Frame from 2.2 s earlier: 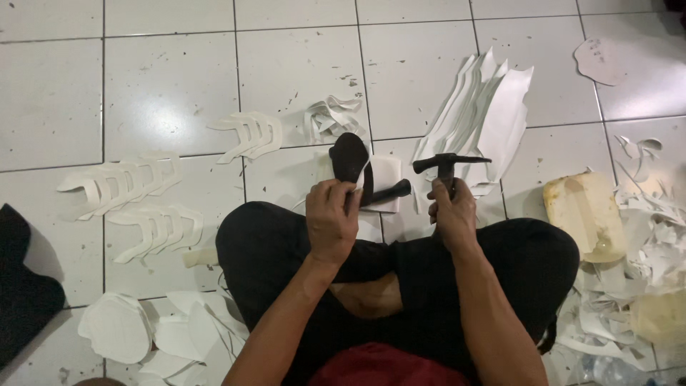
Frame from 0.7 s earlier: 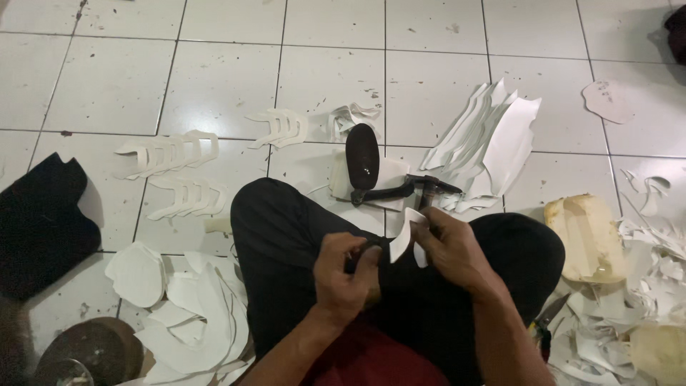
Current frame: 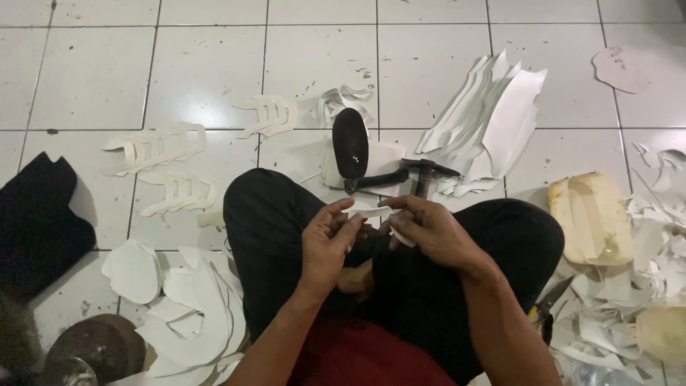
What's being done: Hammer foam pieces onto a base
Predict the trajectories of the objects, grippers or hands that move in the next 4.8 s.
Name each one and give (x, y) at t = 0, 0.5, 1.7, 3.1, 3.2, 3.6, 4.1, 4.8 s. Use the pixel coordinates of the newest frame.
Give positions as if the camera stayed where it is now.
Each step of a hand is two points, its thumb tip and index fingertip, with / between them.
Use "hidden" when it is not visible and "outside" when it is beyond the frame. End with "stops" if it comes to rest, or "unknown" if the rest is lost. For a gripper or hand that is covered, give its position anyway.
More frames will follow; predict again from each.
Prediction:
black iron shoe anvil: (352, 151) (352, 151) (352, 150) (342, 172) (342, 171) (345, 158) stops
white U-shaped foam piece: (372, 213) (363, 195) (350, 91) hidden hidden hidden hidden hidden
white U-shaped foam piece: (262, 115) (262, 115) (262, 115) (262, 115) (262, 115) (262, 115) (265, 114) (244, 119)
left hand: (358, 219)/(353, 203) (334, 201)/(340, 197) (350, 189)/(346, 171) (343, 232)/(343, 229) (340, 223)/(345, 228) (303, 144)/(302, 137) (271, 125)/(262, 126) (232, 120)/(232, 120)
right hand: (393, 219)/(379, 204) (393, 198)/(385, 193) (361, 181)/(379, 157) (412, 202)/(432, 194) (406, 201)/(418, 201) (410, 198)/(427, 190) (419, 197)/(439, 193) (414, 191)/(437, 187)

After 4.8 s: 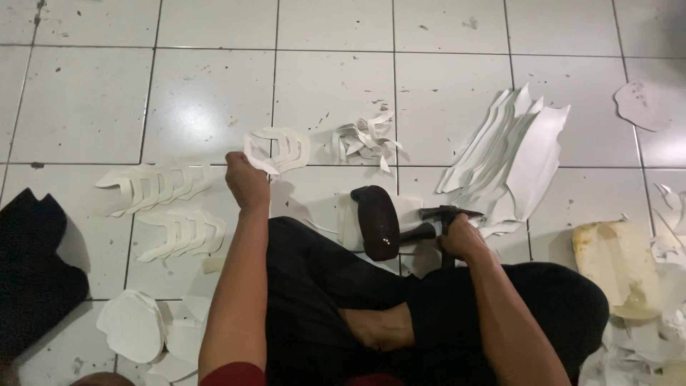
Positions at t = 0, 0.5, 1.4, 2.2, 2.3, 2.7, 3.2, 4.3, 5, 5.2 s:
black cobbler's hammer: (448, 221) (455, 212) (459, 241) (423, 249) (420, 245) (417, 246) (412, 244) (422, 251) (408, 255) (421, 254)
white U-shaped foam piece: (256, 157) (283, 172) (387, 228) (389, 227) (388, 226) (391, 228) (384, 237) (387, 237) (384, 250) (386, 241)
left hand: (245, 162)/(244, 161) (268, 188)/(272, 186) (383, 235)/(386, 225) (383, 236)/(389, 230) (382, 236)/(389, 233) (379, 237)/(387, 234) (381, 236)/(381, 234) (385, 239)/(381, 242) stops
right hand: (438, 234)/(461, 228) (446, 232)/(460, 222) (443, 255)/(454, 248) (417, 257)/(422, 223) (416, 258)/(420, 223) (420, 252)/(418, 219) (417, 256)/(412, 219) (419, 252)/(423, 223) (405, 265)/(404, 235) (409, 256)/(422, 227)

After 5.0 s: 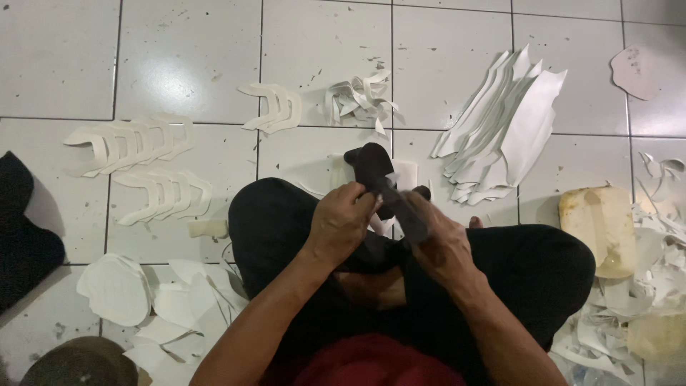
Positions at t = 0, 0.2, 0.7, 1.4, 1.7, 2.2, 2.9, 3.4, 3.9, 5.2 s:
black cobbler's hammer: (405, 212) (419, 210) (408, 202) (406, 205) (405, 210) stops
left hand: (380, 198)/(369, 204) (380, 200)/(373, 202) (381, 198)/(374, 194) (378, 201)/(372, 200) (379, 200)/(368, 203) (376, 202)/(369, 200) (376, 196)/(371, 192) (378, 194)/(372, 197) (377, 197)/(375, 196) (380, 198)/(376, 185)
right hand: (400, 225)/(400, 193) (405, 215)/(419, 186) (410, 220)/(409, 183) (408, 220)/(406, 186) (409, 223)/(407, 194) (401, 221)/(399, 193) (413, 230)/(408, 200) (413, 222)/(410, 198) (413, 222)/(411, 201) (408, 223)/(409, 206)

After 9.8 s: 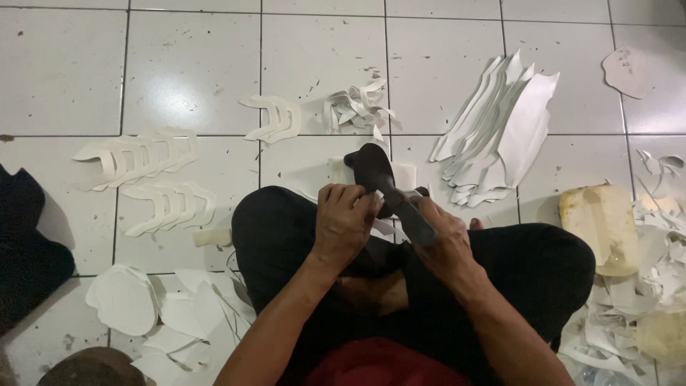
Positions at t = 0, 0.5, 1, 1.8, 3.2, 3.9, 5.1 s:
black cobbler's hammer: (408, 217) (407, 219) (416, 203) (409, 210) (408, 198) (404, 205) (417, 209)
white U-shaped foam piece: (378, 200) (377, 201) (381, 219) (382, 211) (380, 200) stops

